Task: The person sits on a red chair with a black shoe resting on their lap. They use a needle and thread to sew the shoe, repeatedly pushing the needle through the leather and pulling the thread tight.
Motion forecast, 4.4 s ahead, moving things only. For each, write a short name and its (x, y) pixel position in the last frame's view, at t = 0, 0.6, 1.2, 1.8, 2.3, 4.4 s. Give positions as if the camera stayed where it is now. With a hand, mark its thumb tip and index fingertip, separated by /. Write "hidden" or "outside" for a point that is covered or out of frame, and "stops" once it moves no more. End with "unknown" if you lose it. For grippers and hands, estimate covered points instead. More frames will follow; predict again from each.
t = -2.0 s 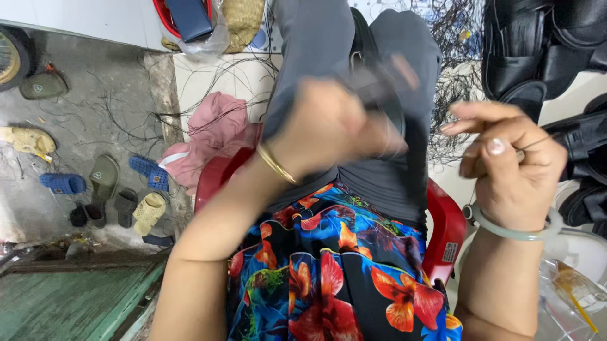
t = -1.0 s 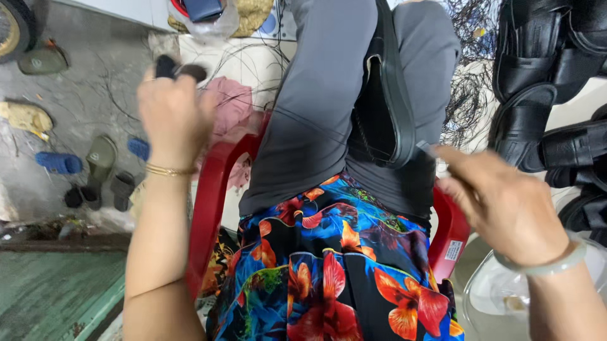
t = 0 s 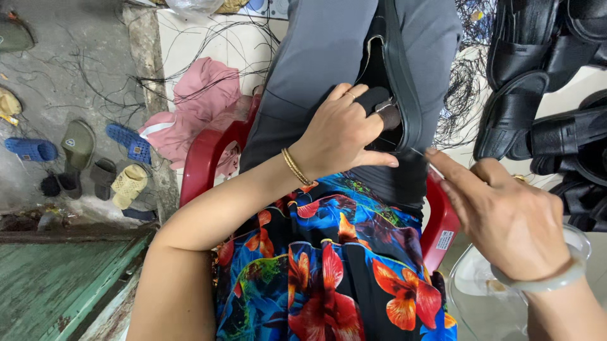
wooden-handled sewing awl: (429, 163) (421, 156) (414, 150) (416, 154) (410, 151) hidden
black sewing thread: (283, 97) (281, 96) (282, 97) (280, 98) (289, 102) (360, 139)
left hand: (400, 165)/(366, 129) (400, 163)/(366, 128) (397, 164)/(370, 126) (389, 169)/(368, 120) (384, 141)/(380, 141) (295, 186)/(300, 198)
right hand: (443, 181)/(434, 148) (435, 177)/(429, 144) (430, 179)/(421, 142) (416, 167)/(419, 144) (417, 163)/(413, 131) (588, 118)/(591, 98)

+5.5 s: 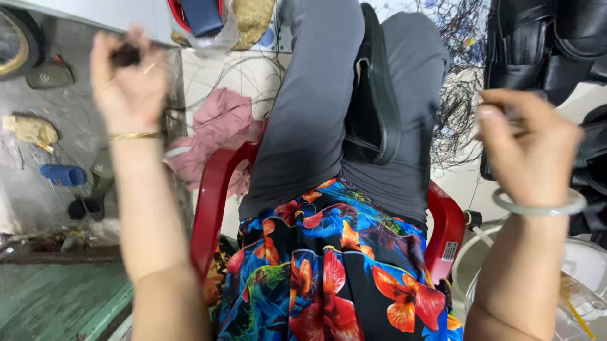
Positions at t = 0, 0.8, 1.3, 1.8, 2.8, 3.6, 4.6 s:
black leather sandal: (374, 87) (377, 85) (375, 83) (370, 78) (377, 77) stops
wooden-handled sewing awl: (510, 114) (455, 79) (455, 2) (409, 131) (425, 149) (421, 145) (403, 149)
black sewing thread: (351, 140) (289, 117) (271, 117) (286, 125) (308, 137) (324, 141) (285, 118)
left hand: (102, 38)/(113, 47) (404, 162)/(360, 92) (399, 122)/(368, 100) (390, 149)/(368, 143) (183, 115)/(187, 114) (293, 145)/(263, 147) (384, 162)/(362, 128)
right hand: (488, 108)/(486, 96) (427, 75)/(437, 48) (433, 1)/(438, 2) (386, 131)/(393, 122) (442, 178)/(435, 137) (436, 175)/(433, 140) (421, 175)/(411, 145)

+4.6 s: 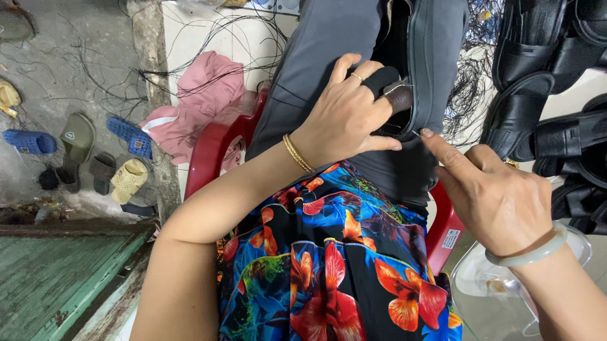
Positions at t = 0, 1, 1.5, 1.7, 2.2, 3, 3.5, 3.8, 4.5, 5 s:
wooden-handled sewing awl: (421, 136) (435, 141) (422, 139) (418, 136) (430, 143) (450, 166) (439, 167) (439, 173) (468, 144) (489, 123)
black sewing thread: (289, 93) (285, 90) (292, 94) (301, 93) (298, 99) (338, 40) (351, 49) (353, 47) (344, 47) (372, 99)
left hand: (397, 150)/(378, 110) (400, 144)/(398, 97) (376, 145)/(363, 139) (385, 159)/(396, 153) (386, 144)/(370, 133) (395, 135)/(408, 95) (428, 116)/(386, 112) (402, 120)/(386, 122) (352, 133)/(361, 117) (322, 50)/(359, 63)
right hand: (438, 166)/(430, 132) (427, 149)/(432, 134) (421, 149)/(421, 113) (430, 147)/(421, 115) (457, 179)/(438, 136) (424, 164)/(430, 159) (465, 137)/(459, 150) (464, 150)/(453, 154) (597, 125)/(577, 130) (461, 106)/(461, 127)

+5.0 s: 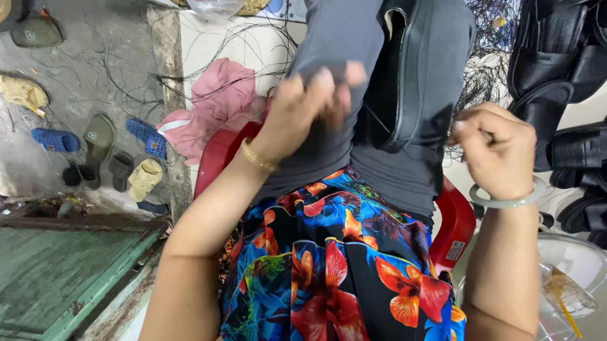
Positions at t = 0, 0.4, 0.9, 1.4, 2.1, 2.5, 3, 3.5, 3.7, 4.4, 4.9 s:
black leather sandal: (400, 64) (400, 64) (400, 64) (408, 83) (399, 83) (402, 83) (401, 76) (396, 81) stops
wooden-handled sewing awl: (489, 138) (452, 185) (513, 94) (430, 131) (404, 161) (405, 159) (405, 149) (405, 155) (404, 155) (399, 155) (397, 153)
black sewing thread: (372, 114) (353, 93) (369, 131) (317, 86) (294, 115) (291, 111) (289, 117) (291, 127) (302, 122) (294, 137) (288, 134)
left hand: (321, 70)/(358, 80) outside (212, 71)/(242, 49) (328, 164)/(325, 173) (388, 173)/(365, 141) (391, 168)/(369, 135) (390, 165)/(380, 124) (360, 137)/(352, 152) (367, 214)/(373, 210) (386, 176)/(362, 173) (381, 174)/(367, 168)
right hand: (461, 121)/(462, 142) (476, 141)/(477, 170) (464, 76)/(496, 32) (403, 119)/(441, 74) (427, 189)/(415, 156) (424, 185)/(411, 154) (411, 166)/(410, 148) (407, 165)/(409, 137) (415, 165)/(408, 137) (407, 177)/(405, 139) (391, 184)/(402, 140)

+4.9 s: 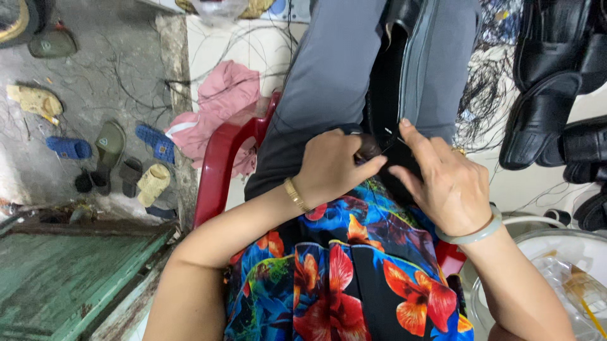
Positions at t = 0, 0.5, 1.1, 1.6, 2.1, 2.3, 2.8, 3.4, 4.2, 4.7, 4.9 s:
wooden-handled sewing awl: (400, 139) (402, 136) (442, 160) (480, 182) (462, 176) (446, 159) (434, 166) (410, 195) (494, 118) (486, 171) (526, 124)
black sewing thread: (289, 123) (289, 124) (293, 119) (443, 158) (380, 114) (345, 82) (433, 132) (345, 99) (382, 117) (347, 90) (340, 95)
left hand: (384, 160)/(370, 156) (380, 133)/(360, 129) (379, 148)/(372, 134) (406, 138)/(373, 135) (345, 55)/(303, 69) (387, 140)/(360, 123) (415, 127)/(391, 114) (370, 149)/(349, 158) (353, 103)/(377, 90) outside (411, 147)/(358, 135)
right hand: (395, 171)/(404, 125) (410, 156)/(408, 121) (427, 159)/(414, 120) (512, 208)/(489, 179) (439, 179)/(449, 165) (421, 144)/(424, 153) (455, 130)/(458, 147) (406, 181)/(378, 155) (467, 96)/(458, 107) (524, 125)/(503, 159) (534, 93)/(503, 112)

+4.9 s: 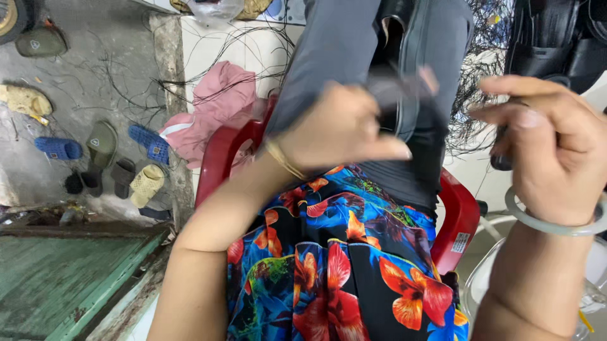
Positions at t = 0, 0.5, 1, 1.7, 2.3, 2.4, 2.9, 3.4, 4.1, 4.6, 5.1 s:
black leather sandal: (400, 55) (400, 55) (398, 68) (393, 75) (393, 75) (394, 75) (391, 75) (402, 66) stops
wooden-handled sewing awl: (517, 133) (416, 138) (408, 138) (404, 148) (391, 141) (402, 152) (447, 197) (430, 170) (435, 174) (439, 179) (538, 112)
black sewing thread: (336, 100) (324, 107) (291, 96) (294, 96) (367, 130) (375, 137) (403, 163) (334, 69) (338, 79) (342, 87) (381, 124)
left hand: (406, 153)/(354, 139) (221, 62)/(172, 45) (395, 155)/(372, 120) (368, 119)/(367, 119) (365, 145)/(350, 139) (370, 164)/(353, 145) (369, 116)/(364, 111) (368, 142)/(349, 148) (341, 151)/(343, 144) outside (289, 85)/(294, 61)
right hand: (525, 103)/(495, 120) (440, 159)/(420, 123) (457, 155)/(415, 129) (403, 157)/(408, 139) (401, 155)/(396, 126) (435, 166)/(405, 123) (450, 205)/(434, 192) (396, 159)/(394, 154) (505, 126)/(508, 89) (446, 138)/(447, 166) (498, 97)/(502, 81)

